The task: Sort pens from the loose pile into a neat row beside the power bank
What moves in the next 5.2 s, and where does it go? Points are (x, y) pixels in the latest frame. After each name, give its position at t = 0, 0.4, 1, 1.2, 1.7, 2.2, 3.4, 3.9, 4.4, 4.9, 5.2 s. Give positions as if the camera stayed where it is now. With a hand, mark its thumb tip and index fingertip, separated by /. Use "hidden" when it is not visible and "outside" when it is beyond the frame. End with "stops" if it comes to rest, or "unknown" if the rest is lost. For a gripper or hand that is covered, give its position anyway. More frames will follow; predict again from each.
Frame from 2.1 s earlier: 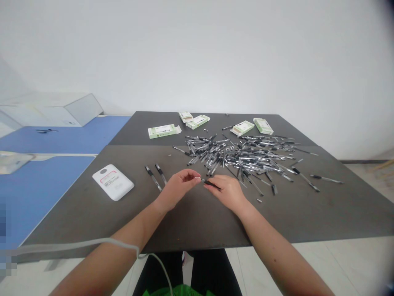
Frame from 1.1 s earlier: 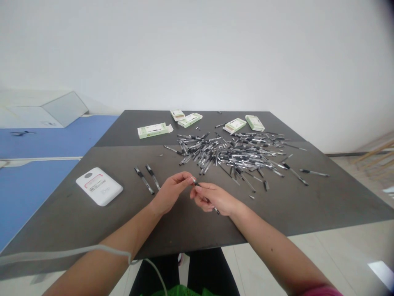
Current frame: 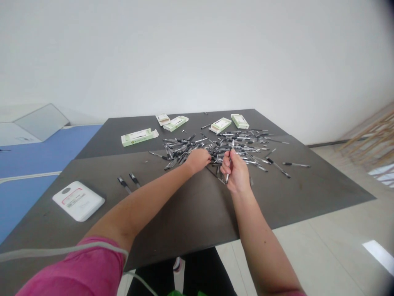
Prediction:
clear pen with black grip: (230, 162) (229, 161) (207, 165) (194, 177) (186, 185) (184, 186) (143, 197) stops
clear pen with black grip: hidden hidden hidden hidden hidden hidden (171, 164) (173, 175) (187, 174) (196, 168) (200, 166)
clear pen cap with black clip: hidden (210, 161) (186, 164) (171, 174) (171, 185) (173, 187) hidden hidden hidden hidden hidden
left hand: (211, 161)/(210, 162) (212, 163)/(209, 163) (189, 167)/(189, 163) (171, 180)/(171, 175) (174, 188)/(176, 183) (176, 189)/(179, 182) (166, 169)/(166, 170) (169, 187)/(168, 193) (150, 164)/(152, 161) (160, 153)/(163, 152) (165, 155)/(168, 152)
right hand: (233, 149)/(227, 156) (231, 150)/(224, 156) (203, 167)/(201, 172) (193, 177)/(190, 179) (186, 187)/(183, 186) (185, 189)/(183, 189) (191, 165)/(190, 163) (176, 176)/(176, 182) (185, 167)/(185, 173) (195, 161)/(193, 165) (199, 159)/(197, 162)

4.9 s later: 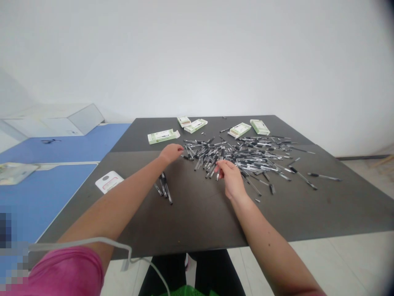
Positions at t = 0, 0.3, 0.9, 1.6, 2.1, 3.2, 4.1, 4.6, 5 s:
clear pen with black grip: (219, 169) (223, 167) (226, 167) (228, 165) (292, 164) (227, 186) (199, 187) (199, 187) (194, 185)
clear pen with black grip: (183, 156) (187, 157) (168, 174) stops
clear pen with black grip: hidden hidden (190, 158) (181, 162) stops
thin pen refill: hidden hidden hidden hidden hidden (204, 155) (168, 169) (187, 175) hidden
left hand: (182, 152)/(183, 151) (185, 154)/(188, 151) (183, 153)/(189, 148) (180, 151)/(186, 148) (208, 157)/(211, 153) (208, 163)/(209, 160) (164, 162)/(170, 163) (190, 179)/(194, 172) (193, 181)/(197, 180)
right hand: (219, 162)/(216, 166) (223, 160)/(220, 163) (227, 158)/(224, 161) (230, 157)/(226, 161) (292, 163)/(285, 164) (225, 184)/(219, 188) (199, 191)/(197, 194) (196, 191)/(195, 194) (212, 194)/(209, 189)

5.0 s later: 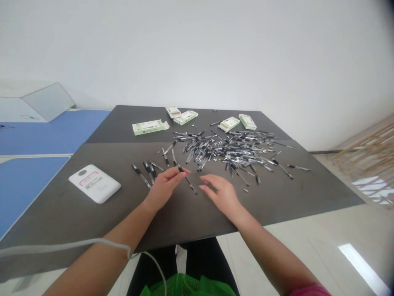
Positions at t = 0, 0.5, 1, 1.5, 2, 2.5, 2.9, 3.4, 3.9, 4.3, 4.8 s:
clear pen with black grip: (187, 178) (185, 177) (179, 171) (190, 179) (189, 172) (186, 176) (187, 177) (185, 178) (188, 182) (189, 188) (217, 157)
left hand: (185, 174)/(189, 173) (184, 172)/(187, 173) (180, 169)/(186, 170) (185, 174)/(189, 170) (169, 163)/(169, 163) (172, 164)/(172, 165) (174, 166)/(178, 166) (176, 167)/(182, 166) (178, 168)/(184, 168) (181, 170)/(186, 171) (188, 151)/(187, 154)
right hand: (204, 186)/(201, 182) (246, 191)/(243, 192) (182, 181)/(181, 181) (187, 172)/(184, 174) (192, 172)/(183, 176) (185, 180)/(178, 184) (189, 176)/(187, 180) (184, 181)/(182, 178) (185, 179)/(180, 183) (184, 181)/(181, 187) (219, 151)/(212, 153)

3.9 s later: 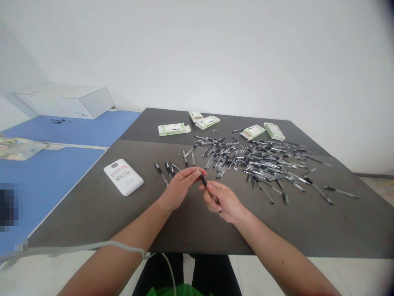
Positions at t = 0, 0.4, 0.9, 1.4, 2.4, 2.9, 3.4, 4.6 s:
clear pen with black grip: (209, 188) (210, 194) (243, 166) (238, 168) (228, 170) (218, 173) (218, 174) (182, 196)
clear pen cap with black clip: hidden hidden hidden hidden (209, 150) (208, 160) (212, 164) hidden
left hand: (200, 172)/(205, 173) (203, 174)/(208, 176) (209, 156)/(207, 158) (211, 158)/(209, 161) (213, 147)/(212, 148) (210, 158)/(210, 159) (216, 165)/(217, 161) (172, 176)/(176, 170)
right hand: (206, 184)/(200, 187) (205, 186)/(201, 192) (244, 160)/(236, 161) (238, 161)/(230, 163) (227, 166)/(220, 168) (215, 173)/(211, 179) (216, 174)/(210, 178) (184, 182)/(187, 182)

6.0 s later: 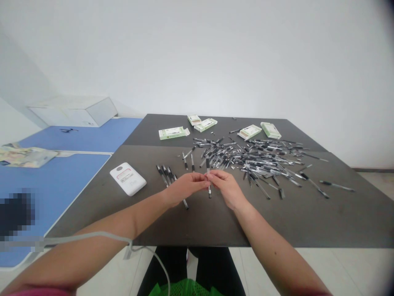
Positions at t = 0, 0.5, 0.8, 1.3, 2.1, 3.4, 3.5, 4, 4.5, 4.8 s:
clear pen with black grip: (209, 177) (251, 165) (256, 164) (245, 164) (219, 184) (230, 172) (234, 170) (248, 163) (271, 158) (267, 156)
thin pen refill: hidden hidden hidden (206, 166) (198, 143) (193, 151) hidden hidden hidden hidden
left hand: (211, 184)/(211, 186) (194, 149)/(192, 145) (206, 157)/(205, 159) (206, 170)/(204, 170) (205, 154)/(202, 162) (196, 150)/(197, 147) (198, 149)/(198, 148) (210, 152)/(210, 153) (229, 166)/(231, 167) (233, 170)/(232, 169)
right hand: (209, 175)/(206, 176) (252, 159)/(249, 162) (259, 157)/(255, 161) (246, 162)/(242, 165) (217, 185)/(218, 186) (228, 173)/(229, 175) (232, 170)/(233, 173) (247, 164)/(246, 164) (270, 157)/(268, 158) (266, 157)/(264, 158)

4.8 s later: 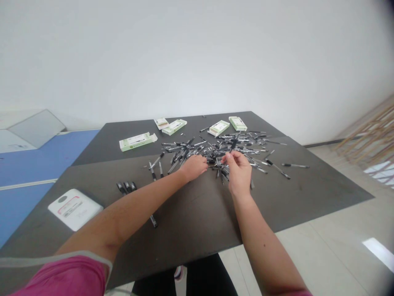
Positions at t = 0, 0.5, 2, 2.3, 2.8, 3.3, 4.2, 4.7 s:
clear pen with black grip: (229, 153) (227, 153) (184, 189) (185, 188) (181, 192) (181, 195) (185, 203) (186, 187)
left hand: (206, 171)/(205, 170) (207, 170)/(205, 169) (161, 185)/(163, 181) (164, 186)/(166, 182) (167, 190)/(169, 187) (167, 191)/(169, 189) (170, 190)/(173, 188) (176, 152)/(177, 149)
right hand: (228, 155)/(228, 155) (226, 156)/(226, 156) (186, 192)/(186, 192) (186, 191)/(186, 191) (181, 193)/(180, 195) (179, 197)/(178, 203) (177, 201)/(175, 207) (185, 188)/(179, 194)

